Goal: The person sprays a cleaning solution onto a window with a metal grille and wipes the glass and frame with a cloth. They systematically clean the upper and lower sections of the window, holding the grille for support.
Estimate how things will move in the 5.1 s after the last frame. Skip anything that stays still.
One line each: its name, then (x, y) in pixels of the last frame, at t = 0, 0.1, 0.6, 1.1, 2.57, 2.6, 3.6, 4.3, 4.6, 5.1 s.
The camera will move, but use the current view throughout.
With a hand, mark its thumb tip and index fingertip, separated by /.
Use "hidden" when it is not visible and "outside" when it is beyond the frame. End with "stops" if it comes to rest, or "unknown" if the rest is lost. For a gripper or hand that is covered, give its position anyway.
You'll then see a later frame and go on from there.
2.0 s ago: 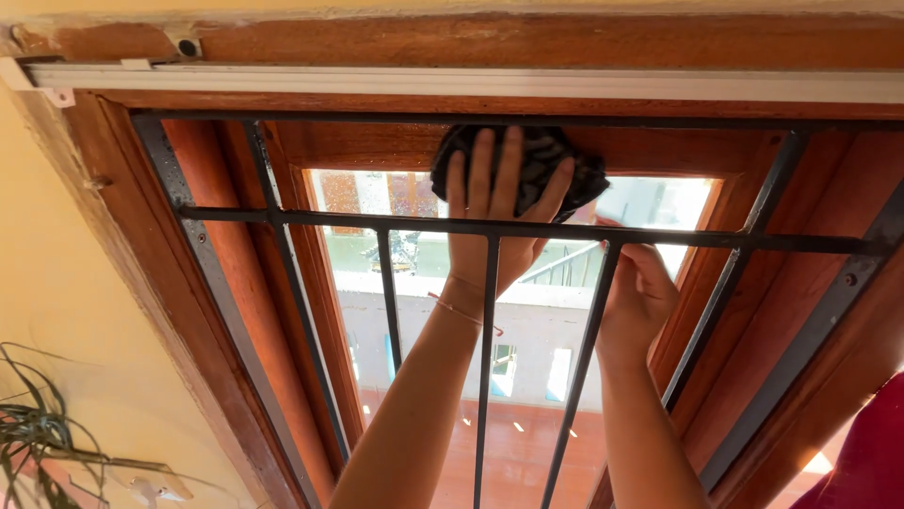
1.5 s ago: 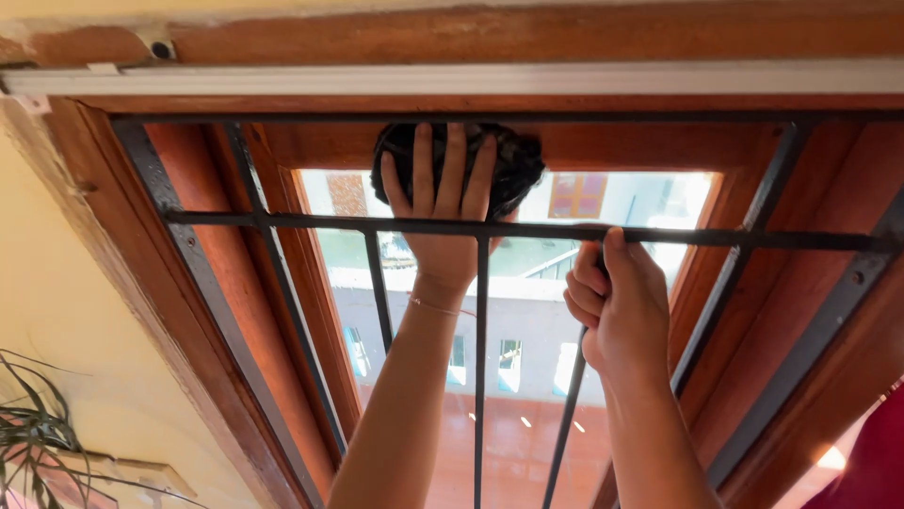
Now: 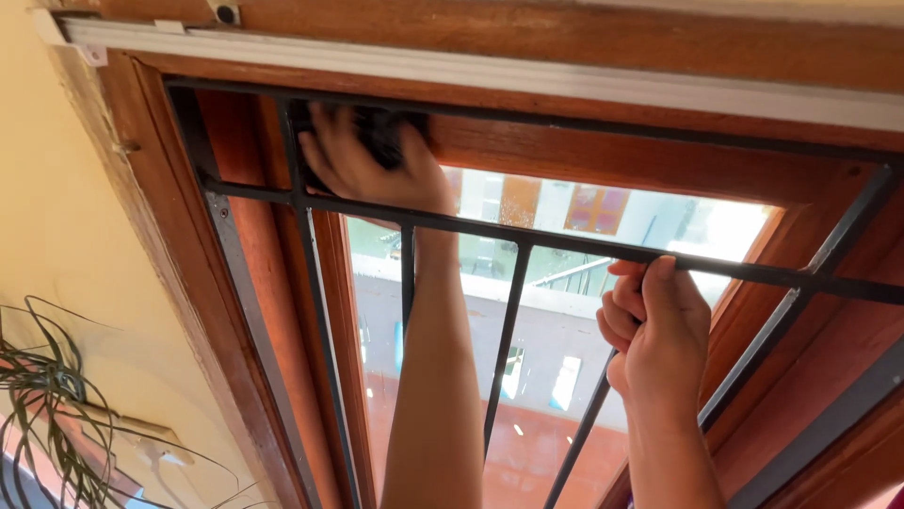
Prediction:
dark cleaning cloth: (367, 139) (353, 134) (341, 171) (356, 195) (401, 223) (412, 231) (413, 213) (409, 215) (427, 216) (425, 224)
left hand: (408, 130)/(356, 107) (379, 116)/(320, 102) (369, 168)/(322, 151) (390, 201)/(358, 176) (447, 215)/(385, 196) (456, 224)/(397, 206) (446, 206)/(389, 186) (449, 214)/(399, 191) (466, 223)/(424, 196) (465, 231)/(423, 201)
right hand: (664, 256)/(614, 274) (665, 257)/(614, 276) (670, 255)/(616, 269) (667, 260)/(610, 270) (670, 263)/(616, 275) (670, 262)/(616, 273) (668, 262)/(615, 278) (670, 264)/(615, 275) (676, 261)/(619, 276) (681, 265)/(621, 277)

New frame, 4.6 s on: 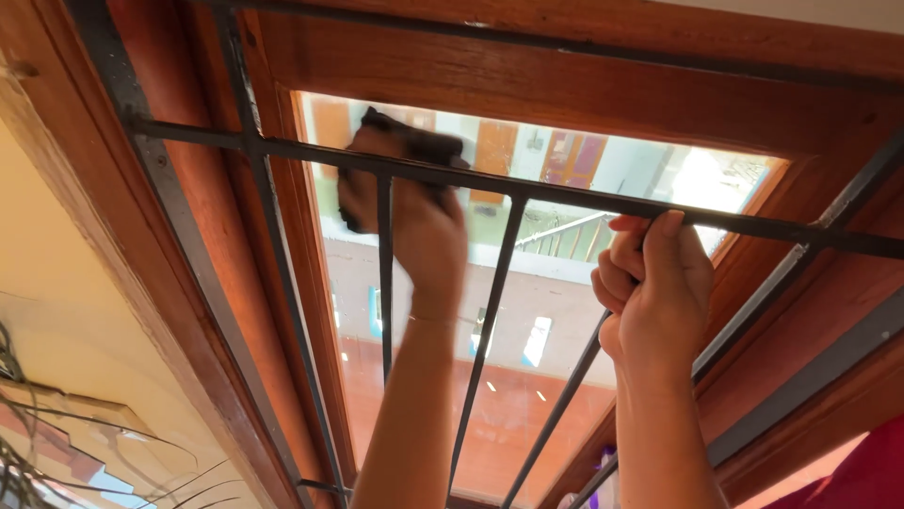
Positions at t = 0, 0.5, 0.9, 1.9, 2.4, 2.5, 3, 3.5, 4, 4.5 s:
dark cleaning cloth: (403, 163) (400, 172) (432, 173) (434, 173) (441, 184) (418, 172) (466, 185) (492, 210) (506, 189) (532, 197)
left hand: (446, 171)/(398, 140) (446, 180)/(398, 145) (458, 175)/(416, 145) (474, 184)/(427, 138) (466, 194)/(441, 154) (445, 182)/(412, 148) (479, 194)/(468, 167) (514, 233)/(525, 191) (522, 210)/(536, 170) (558, 222)/(581, 184)

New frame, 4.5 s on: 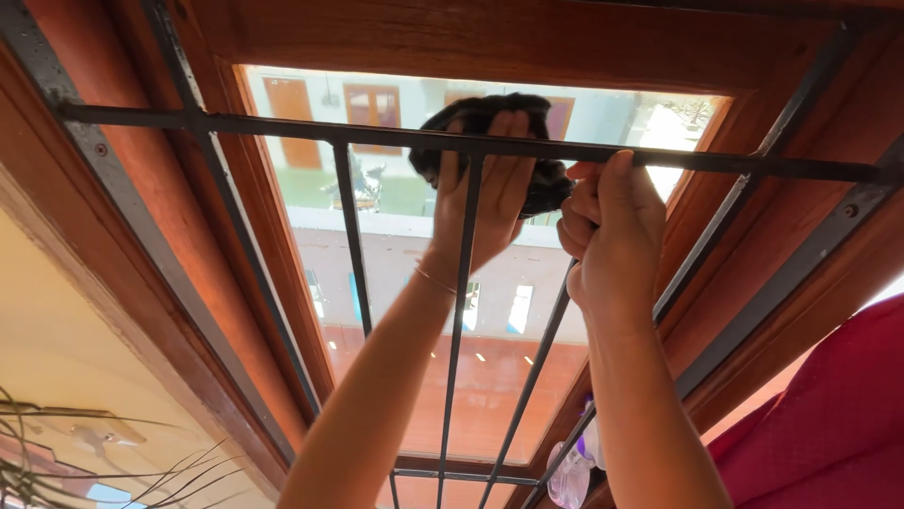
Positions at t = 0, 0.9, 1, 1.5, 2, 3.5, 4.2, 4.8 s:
dark cleaning cloth: (492, 153) (445, 134) (473, 137) (561, 141) (549, 144) (662, 127) (635, 188) (646, 123)
left hand: (519, 175)/(538, 134) (483, 157)/(488, 115) (513, 163)/(521, 123) (565, 182)/(580, 151) (474, 209)/(475, 166) (465, 233)/(490, 220) stops
right hand: (632, 156)/(571, 175) (631, 156)/(574, 175) (630, 157)/(575, 177) (624, 188)/(580, 162) (514, 202)/(529, 155) (621, 151)/(615, 141) (608, 185)/(602, 186) (615, 138)/(604, 137)

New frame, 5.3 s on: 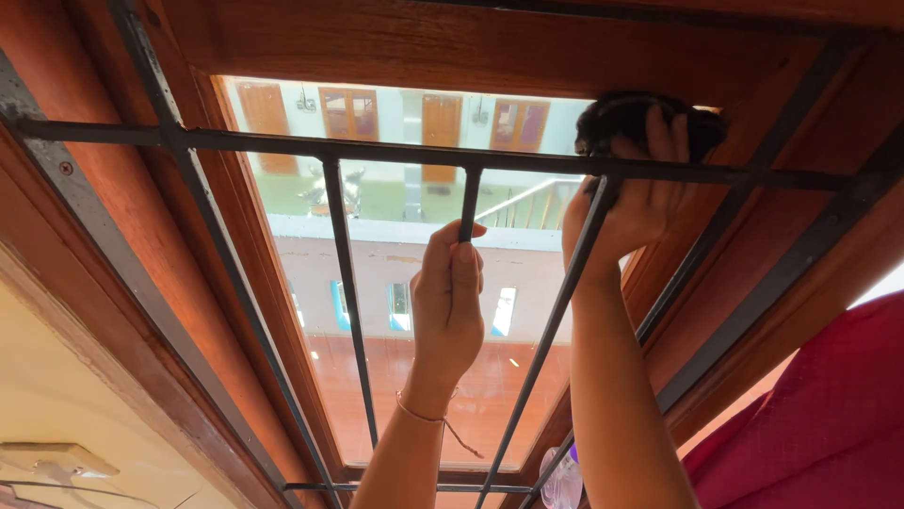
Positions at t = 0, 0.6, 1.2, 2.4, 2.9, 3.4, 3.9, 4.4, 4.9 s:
dark cleaning cloth: (647, 139) (630, 188) (569, 228) (472, 183) (447, 141) (431, 160) (421, 173) (436, 198) (556, 201)
left hand: (458, 251)/(483, 234) (455, 259)/(481, 242) (362, 258)/(353, 238) (363, 269)/(380, 272) (359, 268)/(371, 274) (359, 268)/(373, 272) (357, 267)/(371, 274) stops
right hand: (612, 157)/(606, 150) (601, 190)/(603, 191) (558, 244)/(546, 219) (465, 193)/(438, 178) (415, 165)/(414, 164) (429, 167)/(394, 174) (407, 185)/(388, 183) (427, 200)/(408, 208) (555, 216)/(544, 193)

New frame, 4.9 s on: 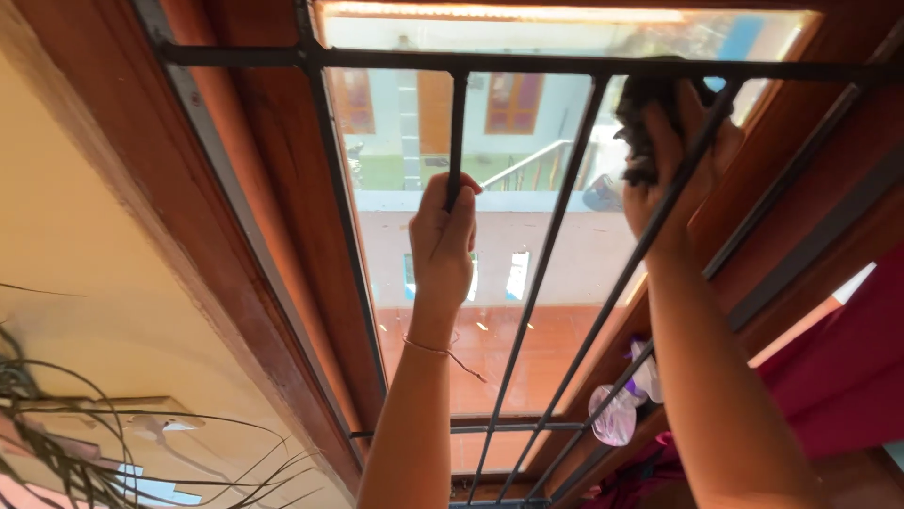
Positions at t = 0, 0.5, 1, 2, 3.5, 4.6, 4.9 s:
dark cleaning cloth: (661, 116) (616, 258) (638, 102) (438, 97) (425, 76) (420, 74) (423, 66)
left hand: (466, 191)/(479, 199) (466, 193)/(484, 197) (467, 191)/(483, 195) (472, 191)/(481, 204) (465, 195)/(480, 203) (445, 200)/(462, 181) (410, 151)/(395, 98)
right hand: (656, 133)/(650, 108) (607, 266)/(627, 246) (618, 122)/(650, 89) (438, 105)/(407, 104) (426, 106)/(390, 106) (433, 94)/(383, 81) (430, 97)/(390, 78)

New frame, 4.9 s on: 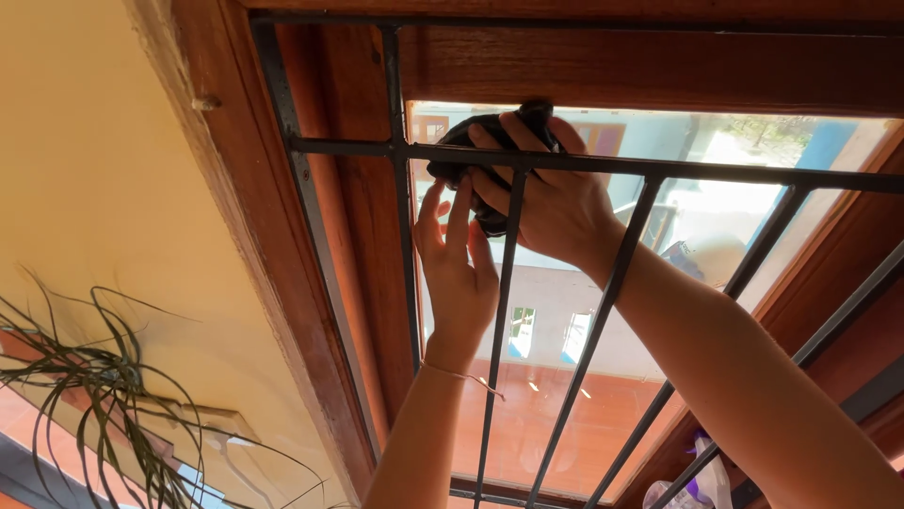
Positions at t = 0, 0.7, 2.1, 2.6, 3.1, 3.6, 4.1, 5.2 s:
dark cleaning cloth: (489, 158) (466, 171) (464, 214) (464, 190) (466, 154) (468, 204) (462, 291) (464, 236)
left hand: (470, 228)/(462, 183) (496, 214)/(463, 160) (507, 226)/(452, 190) (503, 202)/(448, 168) (500, 180)/(448, 143) (504, 225)/(455, 188) (495, 309)/(453, 274) (501, 255)/(447, 221)
right hand: (492, 184)/(459, 167) (482, 217)/(460, 171) (632, 259)/(606, 285) (633, 257)/(605, 281) (635, 257)/(605, 283) (636, 258)/(609, 282) (642, 259)/(613, 283) (624, 269)/(603, 281)

